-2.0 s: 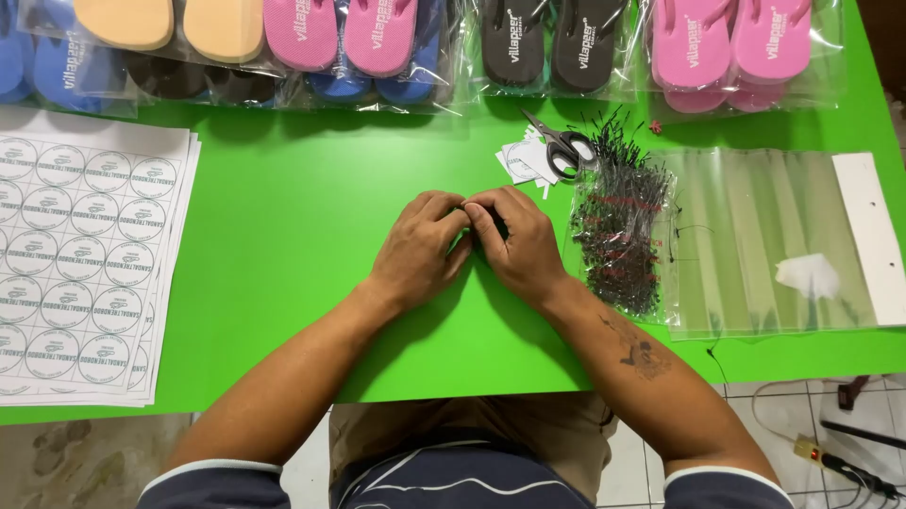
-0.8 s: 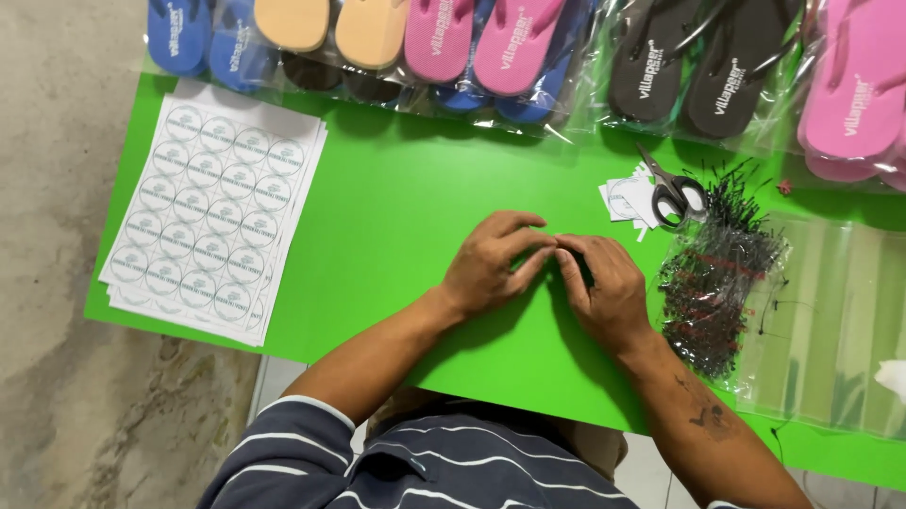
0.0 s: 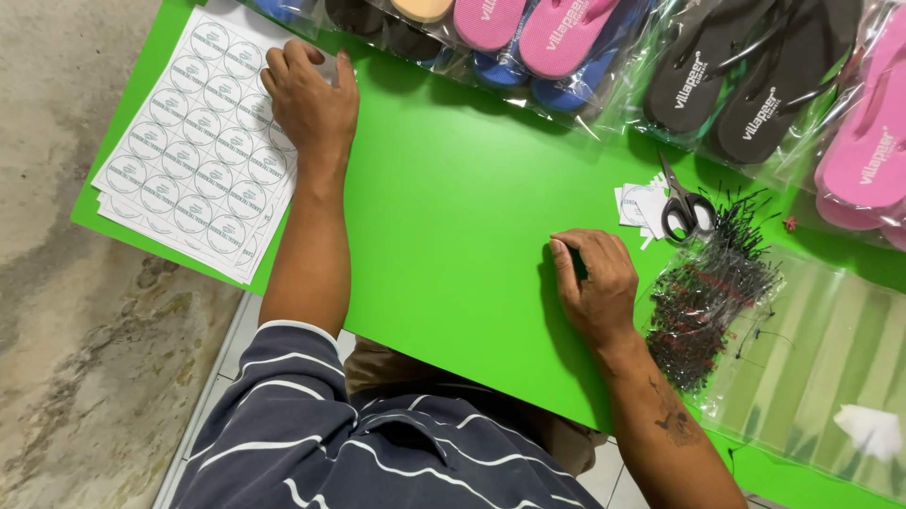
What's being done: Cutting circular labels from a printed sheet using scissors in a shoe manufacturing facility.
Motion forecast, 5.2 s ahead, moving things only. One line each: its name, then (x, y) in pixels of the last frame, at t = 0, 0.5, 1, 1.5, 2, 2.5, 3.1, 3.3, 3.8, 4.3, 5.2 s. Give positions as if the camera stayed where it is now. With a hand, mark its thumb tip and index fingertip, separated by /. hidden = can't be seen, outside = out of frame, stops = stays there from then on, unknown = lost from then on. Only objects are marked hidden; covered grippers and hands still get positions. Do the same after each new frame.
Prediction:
white sheet printed with circular labels: (214, 136) (198, 147) (474, 214) (531, 203) (502, 38) (509, 69) (541, 69) (550, 73) (549, 86) (561, 73) (537, 3)
black-handled scissors: (681, 202) (681, 202) (681, 202) (681, 202) (680, 198) (673, 196) (670, 192) (686, 202) (719, 200) (737, 147) (609, 185)
left hand: (341, 55)/(316, 60) (239, 52)/(259, 72) (601, 325)/(576, 314) (456, 164)/(453, 158) (467, 102)/(456, 106) (490, 129)/(487, 133) (567, 148)/(579, 163) (598, 163)/(596, 174) (603, 154)/(605, 173) (604, 154)/(602, 175) (606, 42)/(607, 60)
right hand: (553, 245)/(557, 240) (555, 248)/(557, 241) (585, 235)/(575, 222) (684, 220)/(676, 225) (686, 225)/(708, 217) (684, 218)/(723, 214) (628, 187)/(680, 187) (639, 192)/(692, 194) (673, 187)/(722, 197) (697, 134)/(761, 126) (591, 195)/(601, 225)

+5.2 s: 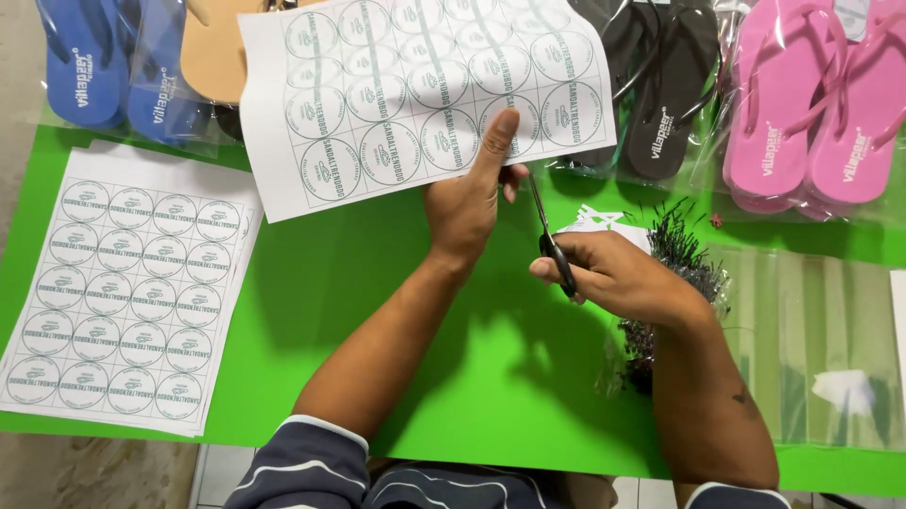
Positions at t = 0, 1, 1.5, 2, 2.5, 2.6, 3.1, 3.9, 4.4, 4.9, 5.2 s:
white sheet printed with circular labels: (432, 93) (454, 94) (457, 99) (457, 102) (450, 103) (449, 101) (447, 102) (445, 99) (444, 96) (447, 90) (457, 99)
black-handled scissors: (549, 243) (569, 217) (574, 219) (573, 219) (571, 216) (571, 215) (566, 214) (565, 212) (561, 210) (557, 210) (567, 211)
left hand: (508, 129)/(513, 135) (570, 147)/(550, 169) (566, 160)/(546, 166) (569, 163)/(555, 168) (562, 156)/(549, 152) (558, 159)/(543, 155) (553, 149)/(540, 135) (551, 149)/(536, 134) (541, 155)/(523, 137) (527, 153)/(488, 122) (544, 159)/(510, 124)
right hand: (536, 262)/(553, 287) (562, 225)/(542, 256) (568, 225)/(550, 261) (566, 221)/(549, 259) (561, 219)/(549, 263) (562, 221)/(548, 264) (556, 221)/(547, 266) (549, 218)/(548, 266) (546, 220)/(546, 265) (542, 220)/(541, 270) (553, 218)/(546, 263)

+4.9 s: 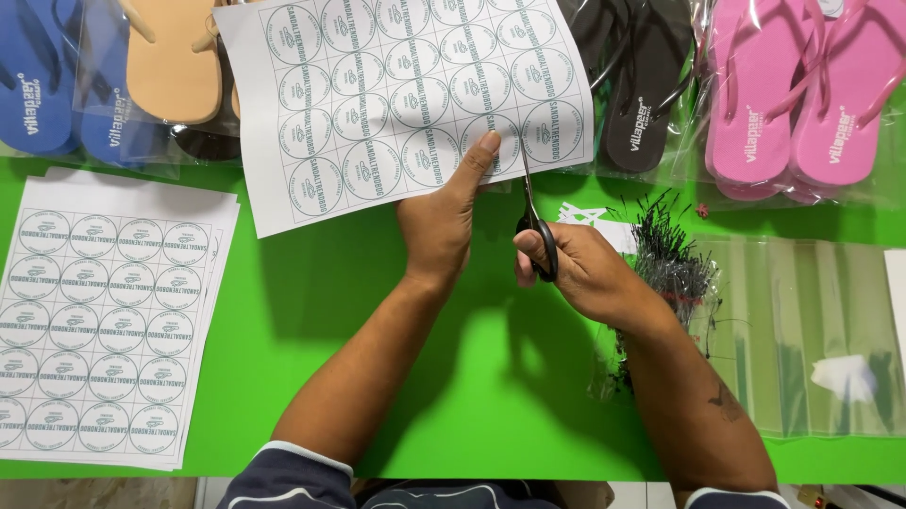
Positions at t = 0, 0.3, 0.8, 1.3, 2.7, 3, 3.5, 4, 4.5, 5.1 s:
white sheet printed with circular labels: (408, 93) (417, 103) (421, 104) (418, 107) (414, 108) (414, 107) (421, 104) (453, 108) (444, 112) (438, 112)
black-handled scissors: (531, 212) (542, 213) (545, 213) (543, 212) (542, 210) (542, 210) (546, 211) (566, 213) (563, 210) (559, 207)
left hand: (496, 155)/(455, 124) (513, 161)/(476, 125) (518, 152)/(478, 114) (514, 148)/(466, 107) (513, 151)/(459, 105) (515, 152)/(461, 107) (521, 150)/(470, 101) (543, 180)/(512, 132) (539, 173)/(498, 130) (536, 161)/(486, 114)
right hand: (515, 224)/(520, 276) (527, 222)/(524, 269) (536, 221)/(528, 268) (533, 221)/(528, 269) (529, 222)/(531, 272) (530, 221)/(531, 272) (532, 225)/(532, 273) (558, 223)/(543, 272) (554, 222)/(544, 269) (549, 221)/(542, 272)

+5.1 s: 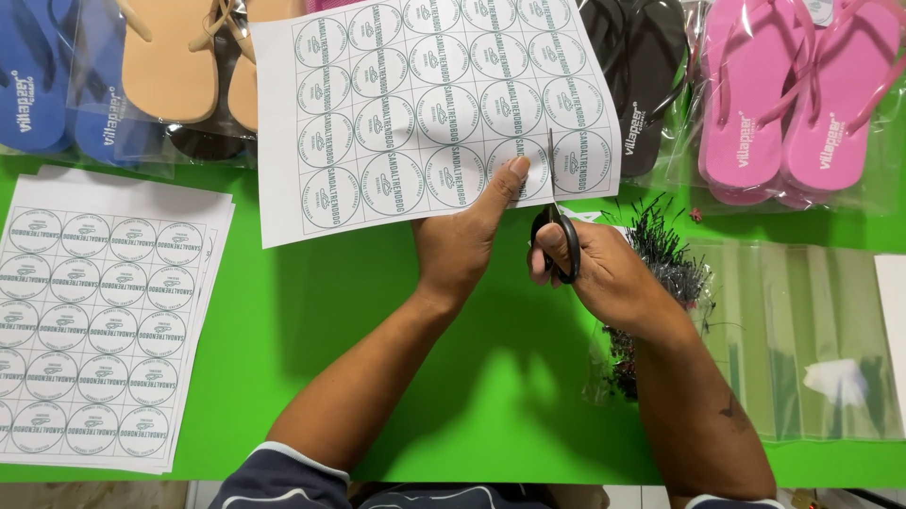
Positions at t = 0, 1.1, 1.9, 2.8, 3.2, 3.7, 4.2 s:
white sheet printed with circular labels: (433, 113) (431, 115) (429, 115) (446, 119) (447, 126) (445, 121) (443, 120)
left hand: (530, 163)/(481, 116) (523, 168)/(478, 120) (525, 167)/(480, 121) (535, 170)/(492, 127) (536, 176)/(496, 132) (534, 175)/(497, 137) (531, 174)/(482, 127)

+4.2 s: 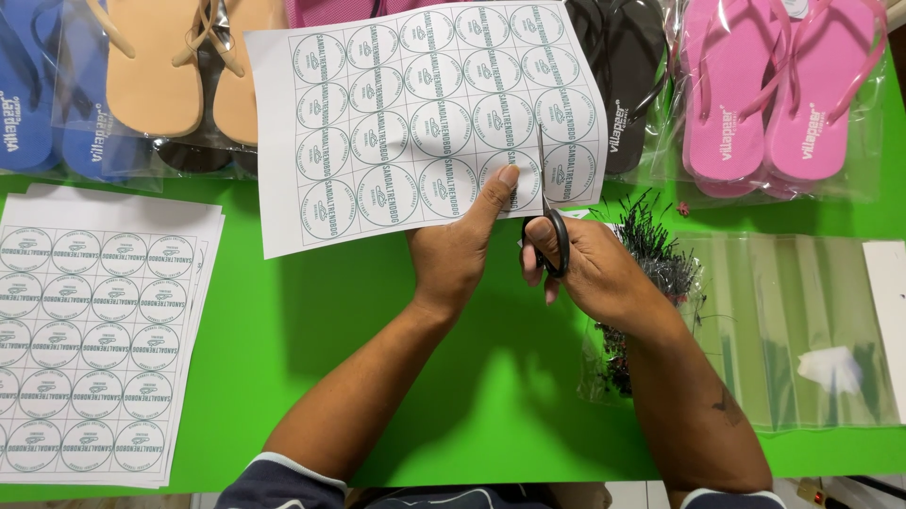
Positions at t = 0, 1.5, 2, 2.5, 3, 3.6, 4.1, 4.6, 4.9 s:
white sheet printed with circular labels: (425, 124) (422, 124) (451, 129) (449, 133) (450, 128) stops
black-handled scissors: (545, 206) (544, 206) (566, 200) stops
left hand: (514, 174)/(464, 130) (514, 176)/(467, 130) (537, 190)/(506, 157) (531, 185)/(498, 150) (530, 186)/(497, 151) (528, 185)/(496, 149) (529, 184)/(490, 144) (527, 182)/(493, 148) (528, 185)/(497, 155)
right hand: (530, 220)/(528, 271) (525, 219)/(523, 272) (553, 206)/(532, 267) (550, 210)/(530, 266) (546, 209)/(529, 266) stops

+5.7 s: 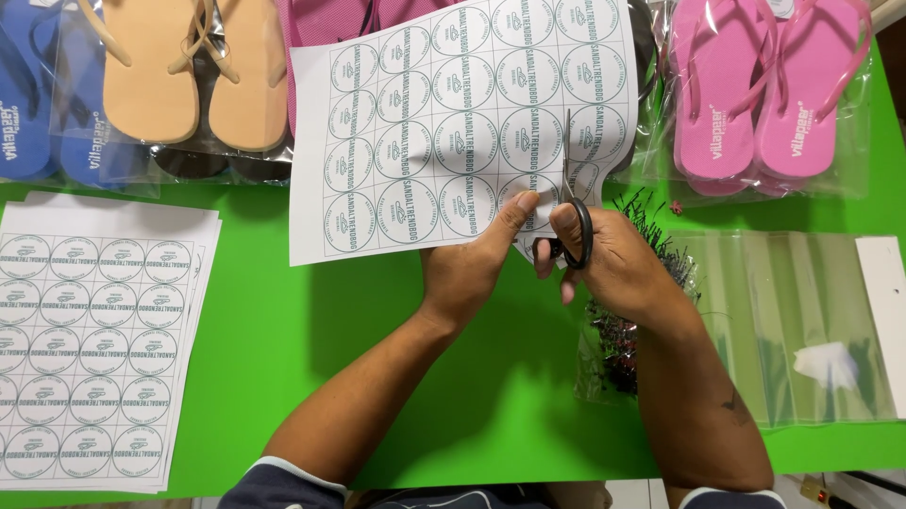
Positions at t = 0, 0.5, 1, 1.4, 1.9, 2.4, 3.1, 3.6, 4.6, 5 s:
white sheet printed with circular labels: (459, 133) (457, 133) (455, 132) (455, 132) (455, 131) (512, 95) (442, 184) (422, 220) (437, 234) (444, 224)
black-handled scissors: (568, 194) (566, 193) (565, 192) (564, 192) (563, 191) (585, 182) (502, 325) (514, 293) (541, 301) (535, 300)
left hand: (530, 197)/(498, 164) (531, 197)/(499, 165) (529, 198)/(496, 165) (528, 199)/(492, 159) (527, 197)/(494, 161) (559, 234)/(538, 326) (298, 172)/(253, 23) (349, 155)/(341, 169) (483, 154)/(437, 181) (465, 137)/(446, 157)
right hand: (554, 202)/(539, 264) (546, 203)/(540, 264) (545, 201)/(540, 261) (547, 205)/(541, 264) (545, 205)/(541, 262) (560, 192)/(570, 245) (492, 345)/(512, 305) (489, 333)/(531, 297) (526, 326)/(529, 332) (522, 323)/(518, 333)

